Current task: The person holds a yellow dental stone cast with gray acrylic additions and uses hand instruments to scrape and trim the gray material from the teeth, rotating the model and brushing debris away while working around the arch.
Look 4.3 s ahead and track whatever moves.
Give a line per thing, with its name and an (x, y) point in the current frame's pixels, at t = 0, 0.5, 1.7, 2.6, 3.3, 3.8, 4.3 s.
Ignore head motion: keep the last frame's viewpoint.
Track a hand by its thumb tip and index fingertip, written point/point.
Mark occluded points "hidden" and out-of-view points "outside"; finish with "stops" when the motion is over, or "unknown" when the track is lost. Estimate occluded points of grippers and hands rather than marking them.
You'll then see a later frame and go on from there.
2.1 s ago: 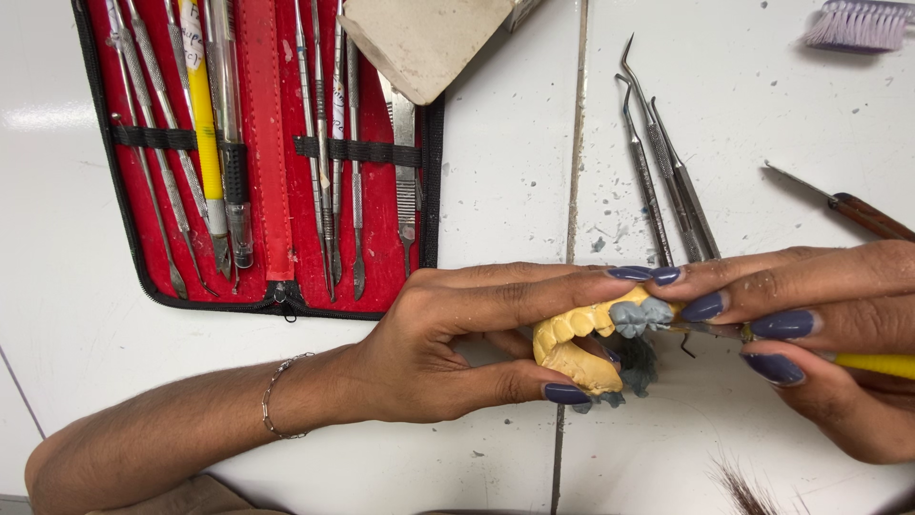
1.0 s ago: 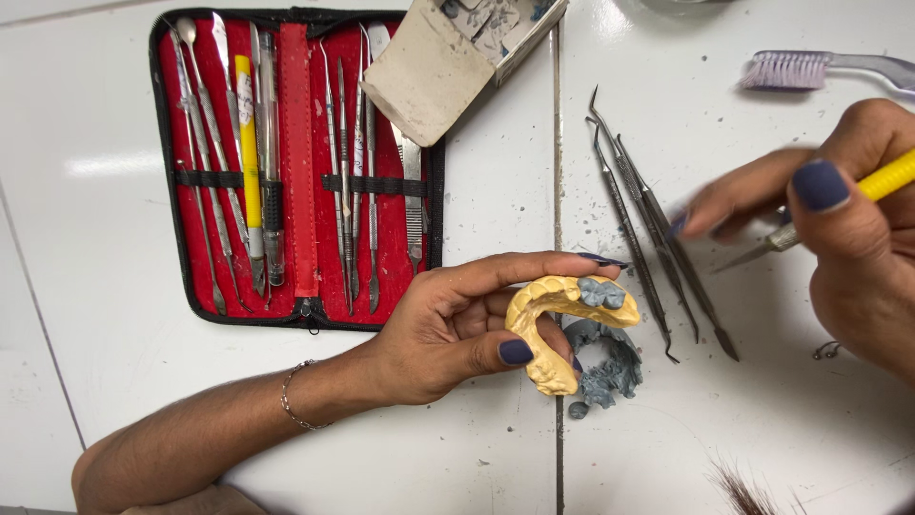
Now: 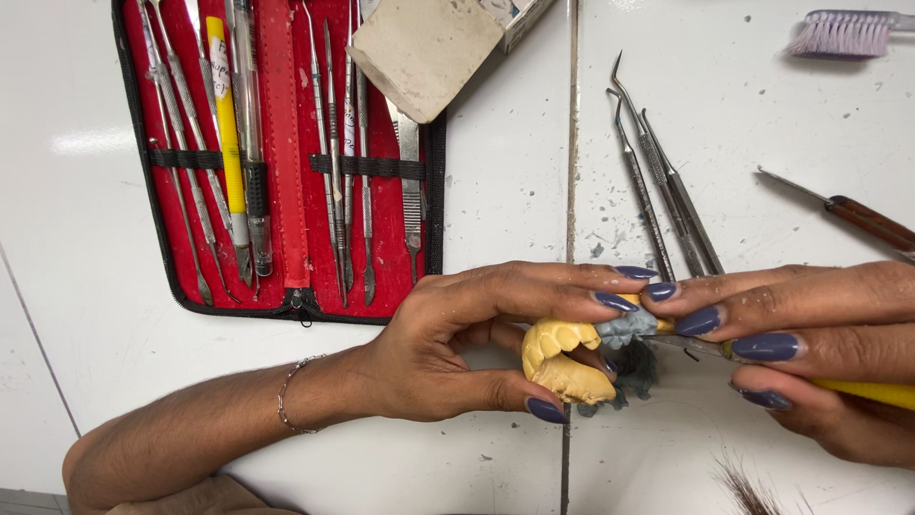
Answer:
yellow-handled scalpel: (836, 385) (828, 380) (830, 372) (834, 377) (833, 354) (838, 350) (846, 354)
right hand: (731, 382)/(712, 338) (733, 373)/(713, 330) (738, 372)/(716, 331) (751, 365)/(720, 331) (756, 359)/(726, 329) (765, 369)/(742, 332) (754, 369)/(729, 352)

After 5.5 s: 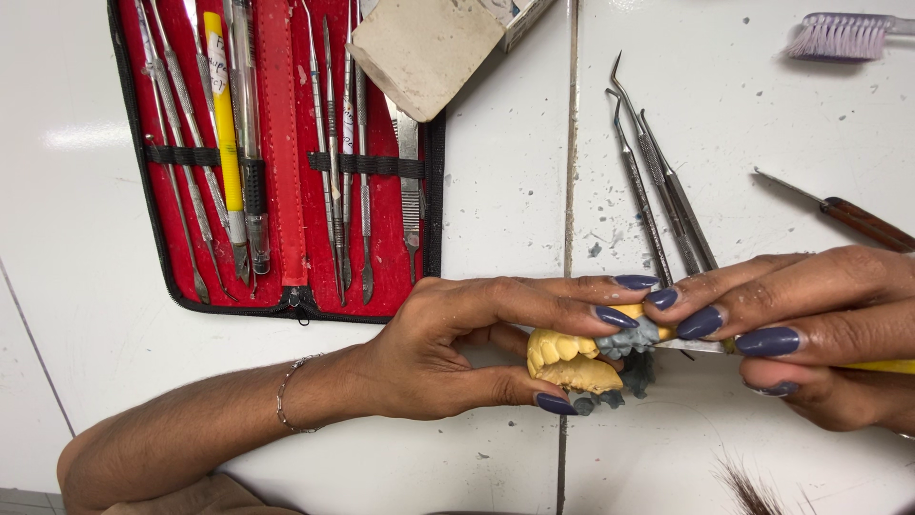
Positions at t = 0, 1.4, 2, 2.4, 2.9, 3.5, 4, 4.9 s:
yellow dental cast with gray teeth: (580, 349) (581, 343) (578, 341) (578, 334) (575, 327) (578, 330) (577, 341) (575, 349)
yellow-handled scalpel: (844, 362) (834, 332) (827, 327) (821, 309) (813, 284) (818, 308) (830, 339) (837, 345)
left hand: (548, 400)/(573, 342) (549, 401)/(577, 331) (550, 397)/(583, 321) (552, 390)/(574, 322) (550, 384)/(576, 311) (549, 384)/(574, 315) (550, 393)/(567, 334) (547, 402)/(564, 340)
right hand: (752, 373)/(720, 365) (764, 361)/(739, 312) (744, 344)/(712, 339) (740, 327)/(716, 308) (752, 312)/(735, 267) (758, 330)/(739, 291) (746, 361)/(722, 339) (751, 364)/(725, 354)

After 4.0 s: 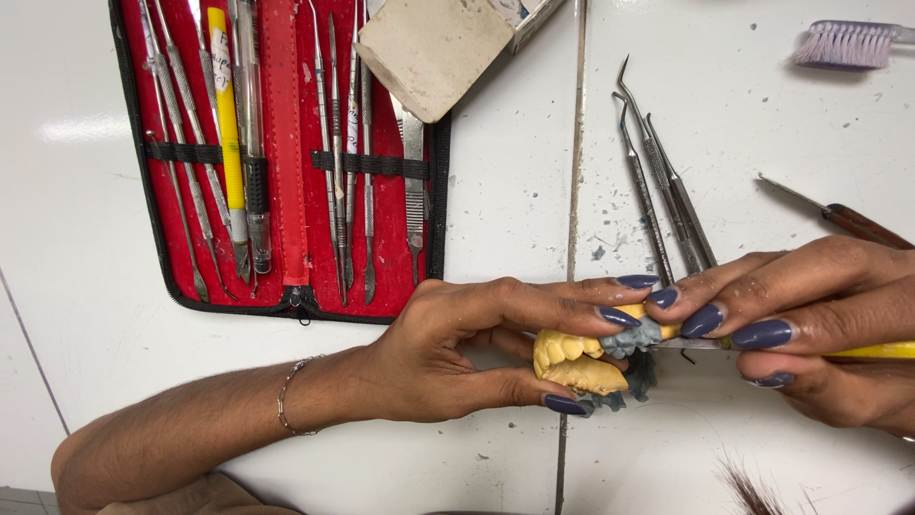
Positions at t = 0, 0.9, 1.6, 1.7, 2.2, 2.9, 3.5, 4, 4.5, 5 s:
yellow-handled scalpel: (836, 351) (842, 356) (840, 359) (842, 359) (868, 356) (852, 341) (854, 343) (847, 339) (836, 298) (844, 317)
left hand: (557, 400)/(575, 342) (554, 409)/(572, 348) (557, 413)/(574, 355) (557, 409)/(574, 350) (559, 413)/(586, 335) (556, 424)/(592, 345) (555, 419)/(592, 341) stops
right hand: (751, 371)/(729, 349) (756, 373)/(731, 363) (738, 377)/(732, 356) (736, 375)/(734, 352) (746, 378)/(753, 355) (797, 377)/(756, 333) (783, 378)/(754, 341) (766, 363)/(761, 318) (765, 335)/(762, 296) (760, 348)/(753, 302)

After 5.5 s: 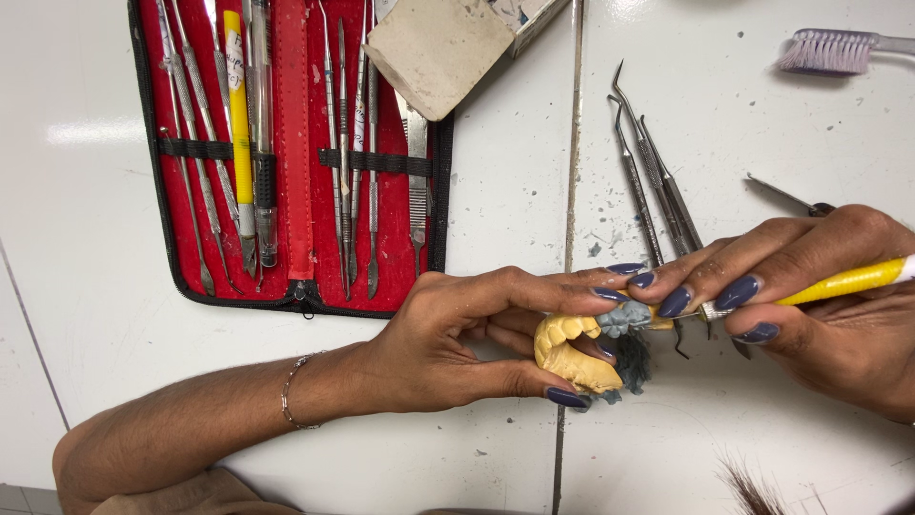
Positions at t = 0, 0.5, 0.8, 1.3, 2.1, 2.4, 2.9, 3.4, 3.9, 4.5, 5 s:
yellow dental cast with gray teeth: (585, 333) (584, 329) (586, 331) (595, 312) (572, 325) (566, 304) (560, 296) (549, 312) (524, 313) (513, 336) (510, 331)
yellow-handled scalpel: (815, 290) (821, 299) (826, 294) (872, 285) (819, 293) (839, 380) (811, 364) (787, 411) (785, 394) (699, 440) (678, 447)
left hand: (554, 392)/(582, 313) (552, 392)/(586, 309) (554, 393)/(587, 310) (551, 358)/(582, 289) (511, 331)/(573, 298) (510, 331)/(559, 283) (512, 328)/(553, 275) (515, 329)/(556, 284) (488, 270)/(548, 292) (503, 290)/(518, 315) (504, 283)/(511, 311)
right hand: (734, 330)/(715, 314) (739, 335)/(739, 290) (750, 326)/(755, 279) (864, 319)/(821, 272) (772, 326)/(761, 289) (708, 344)/(727, 329) (702, 360)/(715, 344) (691, 410)/(682, 418) (687, 402)/(693, 408) (627, 431)/(620, 398) (616, 418)/(607, 399)

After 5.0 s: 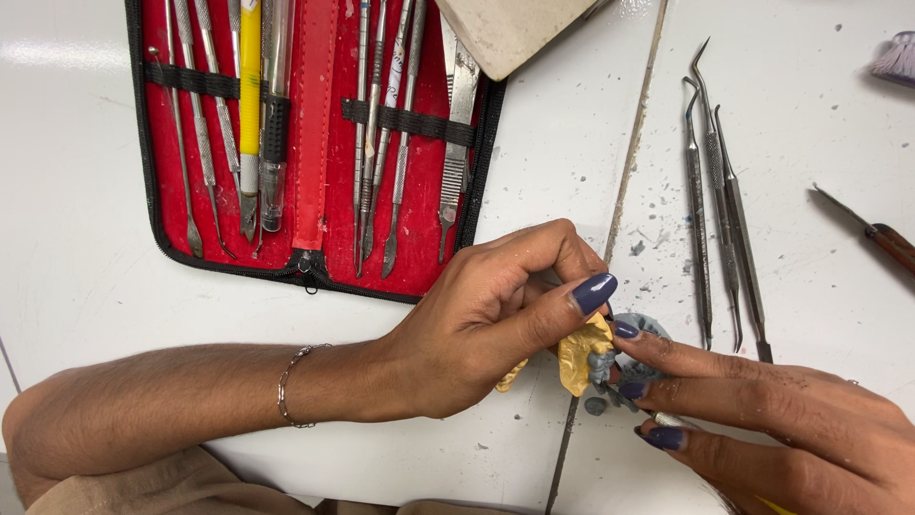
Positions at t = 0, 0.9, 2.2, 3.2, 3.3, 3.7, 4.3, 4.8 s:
yellow dental cast with gray teeth: (578, 349) (577, 347) (583, 350) (670, 323) (686, 340) (663, 314) (667, 412) (624, 417)
yellow-handled scalpel: (751, 494) (750, 492) (773, 488) outside outside outside outside outside
left hand: (583, 294)/(574, 323) (587, 295)/(575, 322) (592, 297)/(585, 318) (607, 325)/(637, 222) (615, 354)/(643, 220) (623, 330)/(678, 240) (598, 446)/(674, 310) (575, 470)/(639, 335)
right hand: (667, 448)/(668, 430) (665, 446)/(666, 429) (672, 440)/(678, 420) outside/(905, 284) outside outside (903, 456)/outside outside

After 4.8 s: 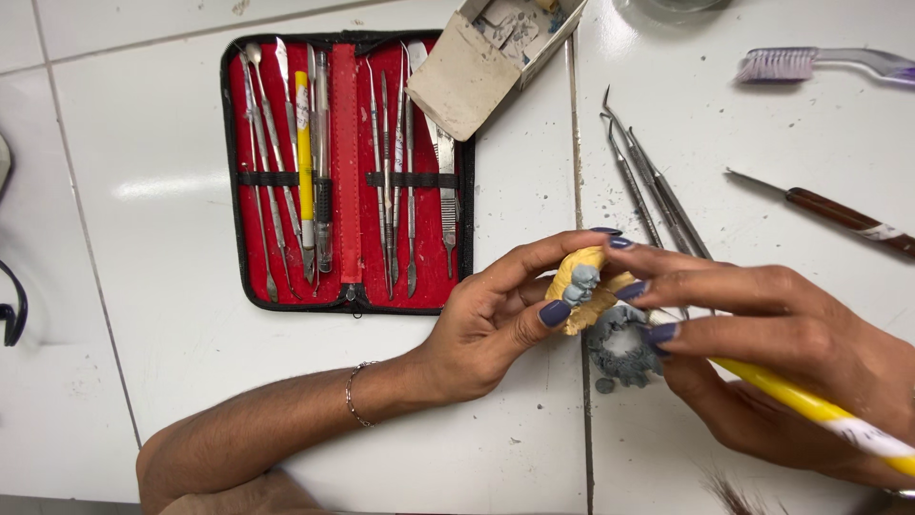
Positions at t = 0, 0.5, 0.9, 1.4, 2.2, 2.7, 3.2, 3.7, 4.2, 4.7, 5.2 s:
yellow dental cast with gray teeth: (583, 288) (584, 262) (585, 263) (586, 255) (585, 262) (585, 272) (585, 273) (587, 276) (554, 273) (576, 250) (577, 262)
yellow-handled scalpel: (765, 381) (724, 364) (720, 360) (720, 352) (724, 350) (724, 367) (733, 377) (802, 361) (745, 260) (739, 354) (729, 364)
left hand: (557, 317)/(587, 244) (564, 288)/(588, 235) (568, 289)/(588, 237) (570, 281)/(590, 230) (567, 285)/(588, 236) (562, 292)/(589, 238) (563, 296)/(584, 242) (539, 269)/(595, 232) (501, 233)/(580, 236) (546, 257)/(573, 219) (545, 267)/(576, 230)
right hand: (660, 369)/(669, 336) (648, 374)/(647, 322) (646, 367)/(639, 319) (649, 359)/(640, 309) (645, 353)/(643, 311) (651, 365)/(649, 321) (662, 376)/(650, 352) (721, 350)/(697, 299) (706, 283)/(709, 242) (681, 358)/(656, 316) (667, 367)/(632, 323)

